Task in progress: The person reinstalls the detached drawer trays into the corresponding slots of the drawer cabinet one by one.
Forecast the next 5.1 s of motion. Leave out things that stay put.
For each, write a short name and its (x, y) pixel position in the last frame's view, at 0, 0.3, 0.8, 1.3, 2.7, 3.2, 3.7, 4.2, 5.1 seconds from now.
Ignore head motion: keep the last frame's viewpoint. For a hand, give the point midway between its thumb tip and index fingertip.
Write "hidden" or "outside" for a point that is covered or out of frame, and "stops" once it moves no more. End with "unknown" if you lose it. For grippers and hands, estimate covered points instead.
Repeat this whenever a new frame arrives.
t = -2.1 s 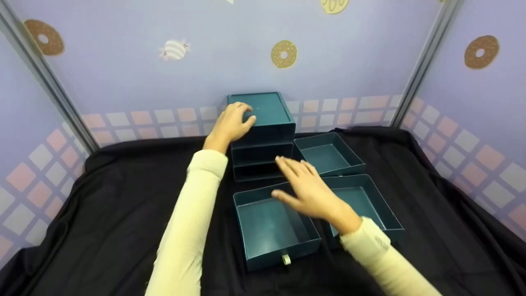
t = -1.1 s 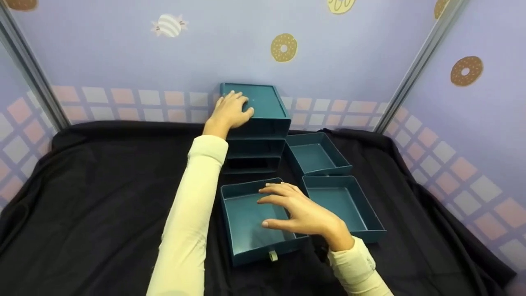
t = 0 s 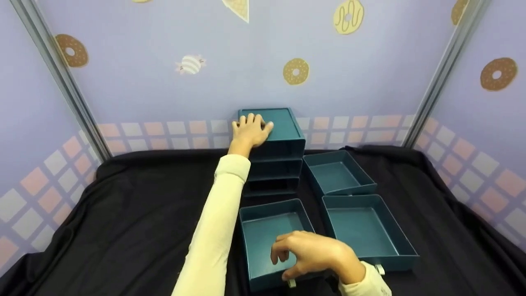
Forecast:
teal drawer tray with pull tab: (279, 243) (279, 243) (279, 243) (280, 242) (280, 225) (281, 220) (282, 215) (279, 211) (279, 210)
right hand: (276, 267) (277, 269) (274, 277) (279, 271) (283, 246) (279, 241) (273, 235) (268, 227) (272, 224)

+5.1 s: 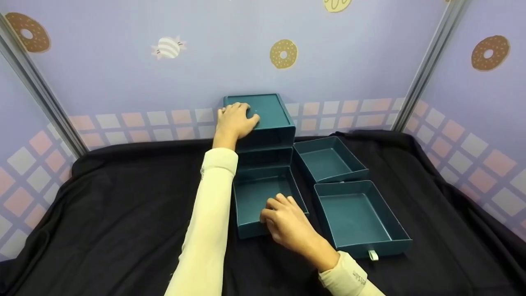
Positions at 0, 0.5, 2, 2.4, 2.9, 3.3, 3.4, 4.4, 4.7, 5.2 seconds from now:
teal drawer tray with pull tab: (270, 201) (269, 201) (267, 196) (265, 194) (264, 192) (262, 191) (263, 190) (263, 187) stops
right hand: (263, 216) (266, 220) (267, 214) (264, 209) (262, 202) (260, 198) (259, 197) (259, 189) stops

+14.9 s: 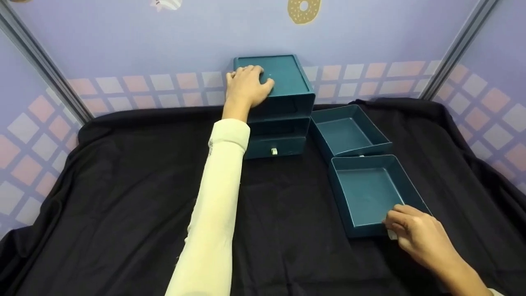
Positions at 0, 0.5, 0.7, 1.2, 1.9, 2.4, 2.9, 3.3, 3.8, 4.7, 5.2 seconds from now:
teal drawer tray with pull tab: (378, 196) (380, 196) (381, 196) (381, 198) (366, 196) (346, 191) (329, 183) (314, 180) (297, 169) (284, 162) (284, 158)
right hand: (385, 225) (380, 222) (378, 220) (377, 224) (358, 225) (338, 219) (318, 211) (304, 208) (288, 197) (275, 187) (275, 182)

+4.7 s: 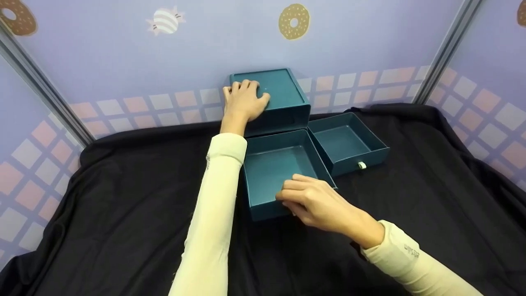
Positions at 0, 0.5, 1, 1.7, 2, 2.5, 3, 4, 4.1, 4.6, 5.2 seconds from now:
teal drawer tray with pull tab: (284, 173) (284, 169) (283, 165) (281, 164) (280, 163) (278, 160) (277, 157) (279, 155) stops
right hand: (277, 198) (276, 193) (275, 187) (273, 177) (273, 174) (270, 170) (267, 164) (272, 156) (272, 157) (278, 153) (280, 147)

